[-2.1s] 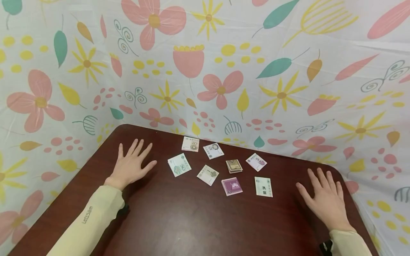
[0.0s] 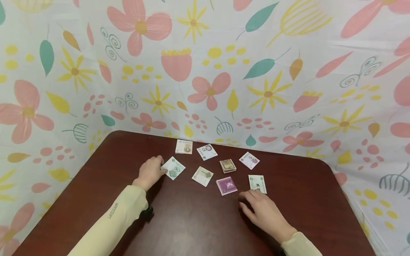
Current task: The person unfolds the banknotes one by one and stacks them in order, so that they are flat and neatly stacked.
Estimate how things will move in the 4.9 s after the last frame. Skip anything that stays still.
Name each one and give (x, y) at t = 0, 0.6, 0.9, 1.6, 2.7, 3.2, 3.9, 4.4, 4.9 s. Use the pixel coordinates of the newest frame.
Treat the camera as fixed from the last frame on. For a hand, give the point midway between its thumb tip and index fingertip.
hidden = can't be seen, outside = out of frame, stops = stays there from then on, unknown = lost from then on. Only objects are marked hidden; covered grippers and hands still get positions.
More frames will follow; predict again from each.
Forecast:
green 50 banknote: (173, 168) (171, 168) (178, 170) (217, 198) (216, 203) (218, 200) (216, 210) (214, 214) (214, 213)
left hand: (171, 167) (166, 172) (174, 174) (212, 199) (211, 204) (203, 202) (202, 206) (199, 208) (200, 209)
right hand: (247, 199) (247, 198) (245, 195) (234, 194) (238, 204) (244, 199) (241, 206) (238, 208) (238, 211)

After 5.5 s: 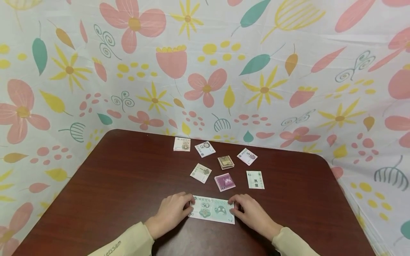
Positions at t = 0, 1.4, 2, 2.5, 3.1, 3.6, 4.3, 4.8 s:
beige 20 banknote: (182, 144) (182, 144) (182, 145) (182, 145) (180, 147) (176, 151) (190, 164) (214, 200)
left hand: (199, 206) (178, 151) (183, 145) (181, 145) (178, 146) (175, 152) (188, 165) (209, 193)
right hand: (236, 207) (237, 210) (237, 210) (237, 209) (237, 209) (237, 209) (237, 201) (233, 189)

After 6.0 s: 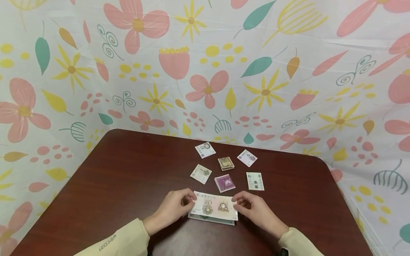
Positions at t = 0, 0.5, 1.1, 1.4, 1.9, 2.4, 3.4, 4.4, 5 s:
blue 10 banknote: (205, 150) (205, 150) (205, 150) (205, 150) (205, 150) (205, 150) (204, 149) (203, 153) (208, 184)
left hand: (201, 202) (200, 205) (200, 206) (200, 206) (199, 178) (202, 149) (203, 147) (201, 150) (213, 173)
right hand: (240, 203) (237, 207) (236, 209) (237, 210) (237, 211) (236, 211) (236, 211) (236, 211) (237, 205)

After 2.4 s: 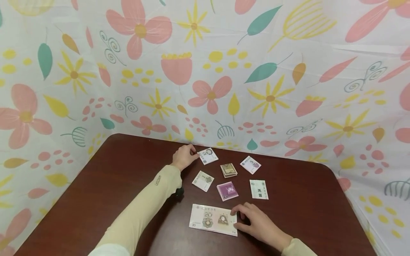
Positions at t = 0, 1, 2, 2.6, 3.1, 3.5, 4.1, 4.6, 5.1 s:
blue 10 banknote: (208, 156) (207, 155) (205, 159) (211, 193) (217, 216) (217, 215) (220, 204) stops
left hand: (204, 154) (205, 153) (204, 156) (215, 180) (226, 201) (226, 201) (218, 197) (219, 194) (217, 193)
right hand: (240, 220) (239, 220) (239, 220) (240, 214) (233, 206) (233, 210) (238, 207) (236, 210) (239, 202)

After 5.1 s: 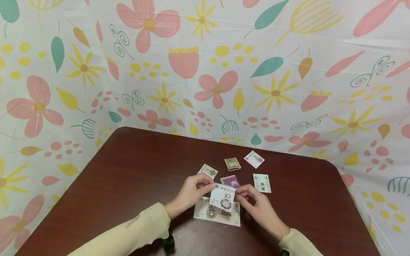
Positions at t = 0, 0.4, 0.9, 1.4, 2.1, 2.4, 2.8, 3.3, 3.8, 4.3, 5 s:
blue 10 banknote: (222, 198) (218, 204) (218, 197) (227, 195) (221, 207) (218, 210) stops
left hand: (221, 186) (225, 188) (220, 181) (214, 181) (210, 198) (210, 200) (209, 201) (209, 203) stops
right hand: (242, 195) (237, 196) (240, 199) (249, 193) (241, 207) (241, 209) (239, 210) (239, 211) (242, 206) (260, 176) (266, 159)

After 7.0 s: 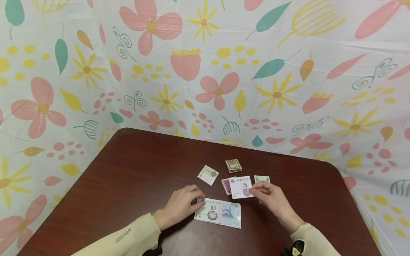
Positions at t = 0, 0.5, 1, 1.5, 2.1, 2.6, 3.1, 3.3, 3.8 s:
pale purple 5 banknote: (241, 187) (229, 198) (224, 202) (222, 202) (223, 198) (222, 199) (223, 208) (219, 206) (218, 204)
left hand: (212, 202) (222, 198) (223, 199) (222, 195) (221, 197) (220, 198) (220, 202) (217, 201) (216, 200)
right hand: (257, 189) (245, 202) (239, 210) (236, 213) (236, 207) (237, 206) (242, 190) (239, 194) (234, 198)

